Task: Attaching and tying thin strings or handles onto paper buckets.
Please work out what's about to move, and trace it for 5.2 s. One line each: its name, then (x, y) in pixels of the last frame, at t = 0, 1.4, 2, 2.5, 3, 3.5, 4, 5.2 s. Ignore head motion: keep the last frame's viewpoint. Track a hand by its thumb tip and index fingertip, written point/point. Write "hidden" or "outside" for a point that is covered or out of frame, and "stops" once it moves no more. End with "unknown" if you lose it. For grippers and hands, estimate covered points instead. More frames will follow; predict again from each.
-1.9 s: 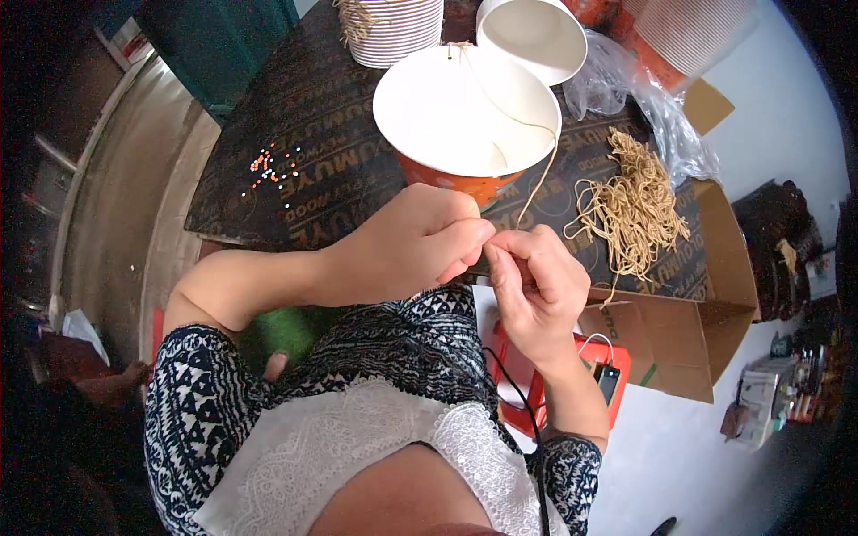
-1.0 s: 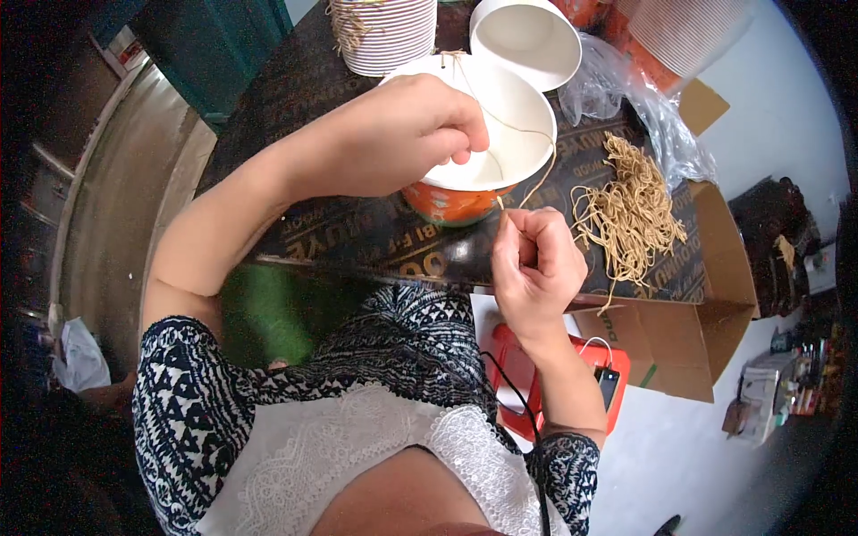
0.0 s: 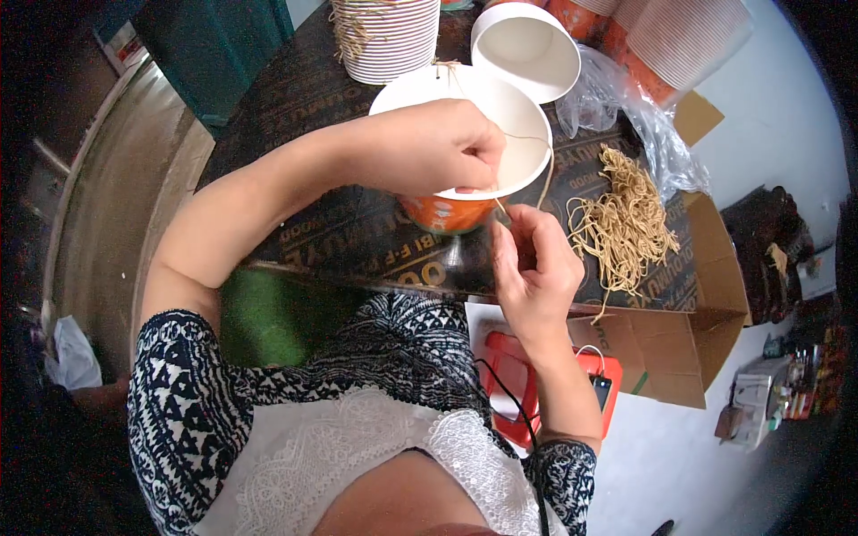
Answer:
tan string handle: (548, 147) (524, 157) (519, 163) (518, 171) (505, 172) (504, 171) (499, 172) (509, 173)
left hand: (489, 187)/(470, 190) (502, 197)/(498, 195) (518, 185)/(507, 188) (509, 200)/(503, 182) (491, 181)/(492, 167) (495, 182)/(489, 168) (487, 157)/(471, 162) (466, 212)/(482, 213)
right hand: (499, 227)/(510, 220) (545, 187)/(539, 169) (528, 193)/(532, 181) (519, 202)/(524, 193) (516, 198)/(510, 186) (513, 198)/(512, 183) (511, 243)/(512, 233) (510, 212)/(521, 209)

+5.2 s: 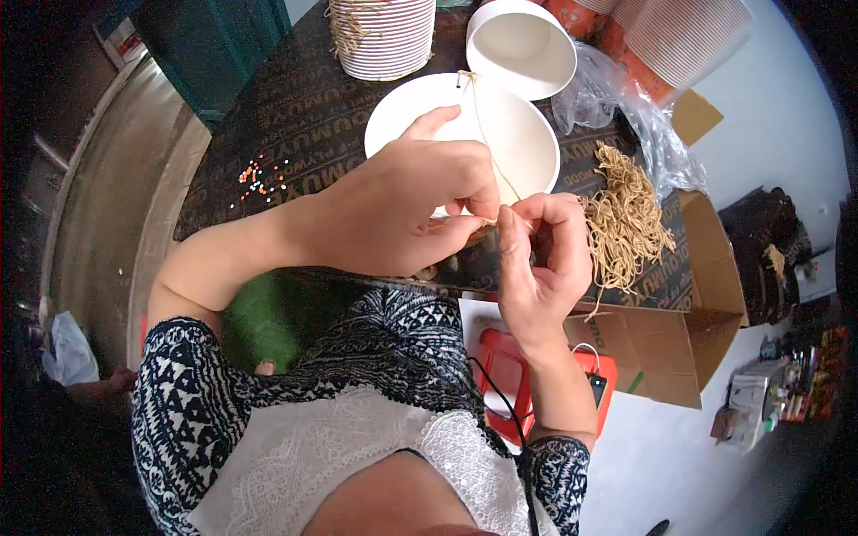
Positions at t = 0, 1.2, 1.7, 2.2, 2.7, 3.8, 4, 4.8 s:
orange paper bucket with white interior: (463, 150) (467, 154) (470, 152) (472, 145) (228, 5) hidden hidden hidden
tan string handle: (503, 177) (503, 171) (539, 178) (524, 181) hidden hidden hidden hidden
left hand: (461, 215)/(476, 217) (481, 219)/(486, 214) (447, 207)/(445, 205) (393, 108)/(379, 120) outside outside outside (474, 145)/(466, 142)
right hand: (504, 214)/(515, 212) (500, 228)/(502, 222) (535, 230)/(538, 234) (479, 250)/(477, 230) (513, 269)/(505, 255) (516, 286)/(509, 272) (512, 284)/(506, 271) (593, 237)/(601, 221)

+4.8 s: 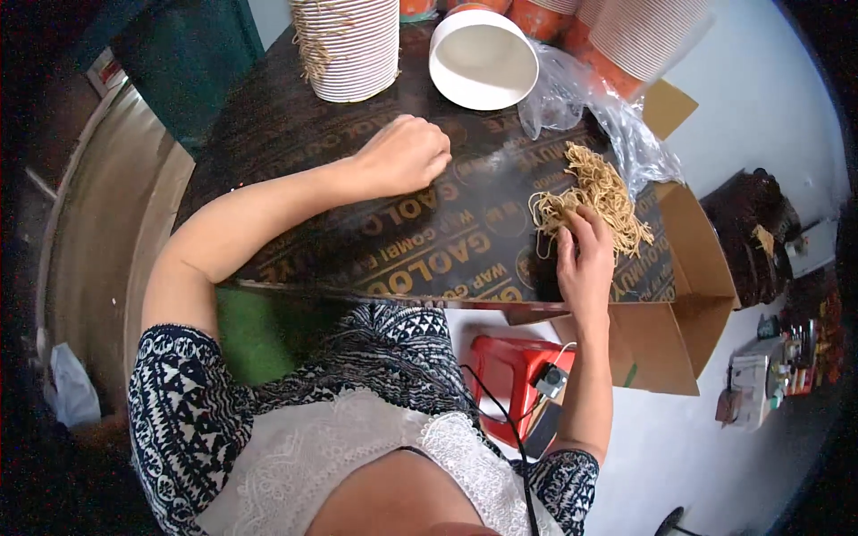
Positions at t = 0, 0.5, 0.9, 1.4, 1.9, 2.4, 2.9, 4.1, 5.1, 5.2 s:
orange paper bucket with white interior: (484, 62) (487, 47) (468, 49) (470, 84) (452, 136) (437, 143) (429, 140) (441, 165) (451, 133) (446, 134)
left hand: (442, 155)/(435, 153) (436, 54)/(414, 51) (418, 51)/(404, 52) (421, 64)/(410, 39) (400, 90)/(412, 84) (375, 157)/(379, 138) (399, 169)/(411, 158) (468, 117)/(472, 96) (448, 169)/(450, 157) (436, 163)/(435, 153)
right hand: (564, 232)/(570, 216) (540, 115)/(556, 96) (516, 77)/(529, 78) (535, 102)/(538, 116) (536, 138)/(535, 169) (579, 153)/(556, 158) (485, 175)/(477, 149) (500, 169)/(495, 159) (464, 198)/(464, 171) (459, 194)/(457, 169)

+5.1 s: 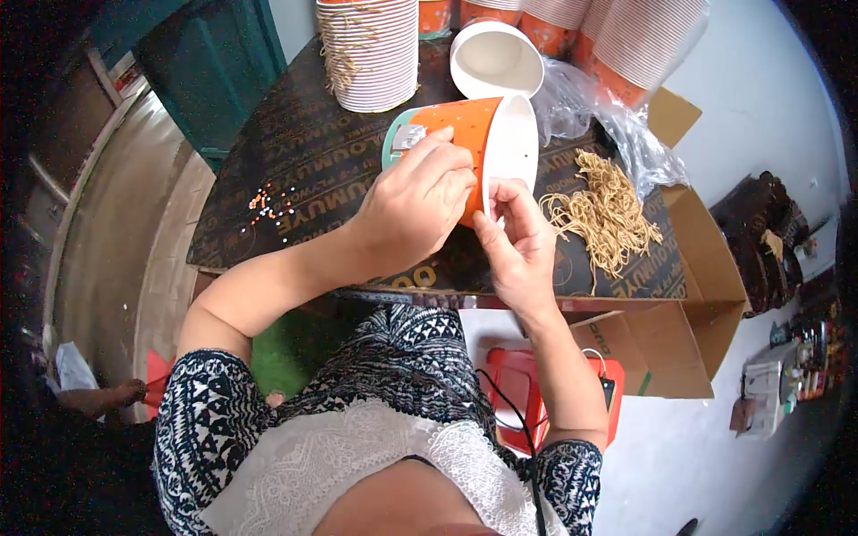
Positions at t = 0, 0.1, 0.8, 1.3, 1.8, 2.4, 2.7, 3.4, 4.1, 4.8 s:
orange paper bucket with white interior: (465, 155) (460, 156) (397, 128) (397, 128) (397, 128) (397, 128) (397, 128) (397, 128) (397, 128) (401, 144)
tan string handle: hidden hidden hidden (556, 237) (571, 244) (664, 188) (686, 143) (590, 195) (485, 200) (471, 183)
left hand: (463, 191)/(465, 180) (452, 185)/(451, 176) (288, 187)/(279, 193) (382, 234)/(394, 224) (563, 263)/(574, 246) (579, 197)/(572, 196) (566, 156)/(577, 139) (566, 197)/(559, 195) (473, 197)/(466, 193) (406, 135)/(417, 139)
right hand: (478, 217)/(478, 192) (474, 214)/(472, 191) (544, 229)/(539, 211) (547, 261)/(547, 259) (568, 258)/(573, 260) (706, 161)/(690, 171) (739, 150)/(718, 143) (617, 202)/(617, 189) (489, 200)/(484, 195) unknown

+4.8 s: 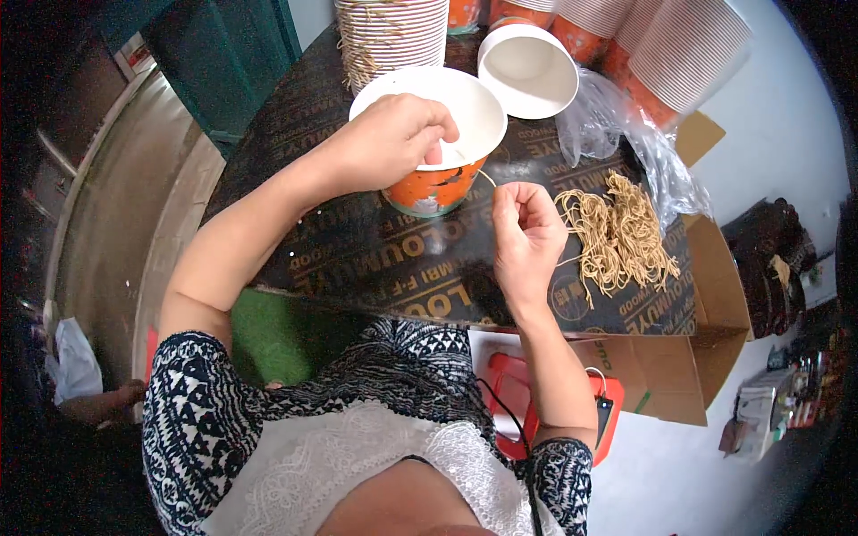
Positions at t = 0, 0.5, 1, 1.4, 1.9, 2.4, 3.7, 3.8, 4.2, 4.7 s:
tan string handle: (499, 190) (490, 179) (488, 172) (485, 169) (480, 169) (480, 160) (499, 142) (498, 140) (501, 157) (499, 151)
left hand: (436, 132)/(446, 137) (442, 127)/(452, 137) (459, 154)/(475, 155) (463, 159)/(467, 165) (468, 163)/(468, 168) (465, 126)/(455, 141) (493, 150)/(487, 150) (492, 151)/(489, 148) (493, 153)/(488, 149) (489, 140)/(499, 133)

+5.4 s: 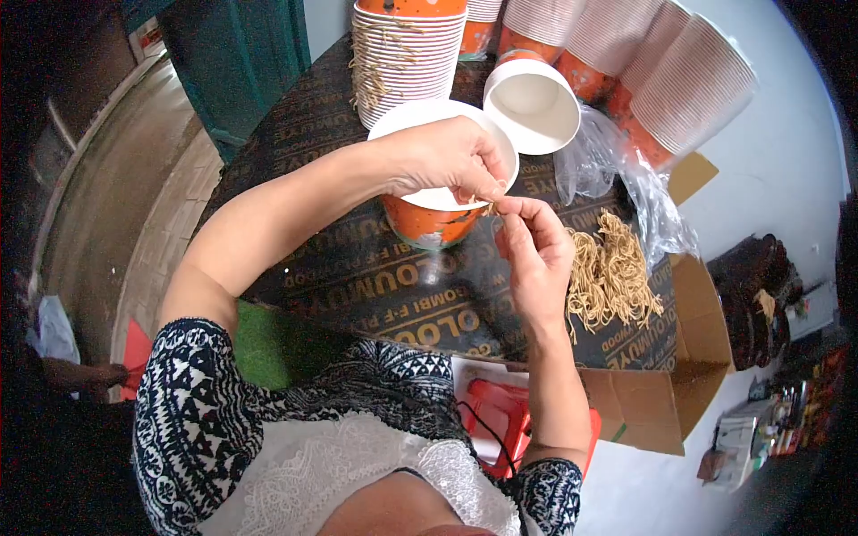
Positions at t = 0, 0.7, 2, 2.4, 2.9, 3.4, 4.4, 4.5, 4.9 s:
tan string handle: (492, 205) (507, 196) (507, 193) (502, 202) (496, 207) (492, 204) (493, 200) (494, 200) (488, 210)
left hand: (499, 197)/(500, 188) (503, 204)/(503, 195) (510, 192)/(486, 206) (505, 199)/(484, 212) (504, 201)/(485, 213) (492, 203)/(478, 209) (481, 207)/(473, 196) (482, 207)/(473, 196) (486, 213)/(476, 216)

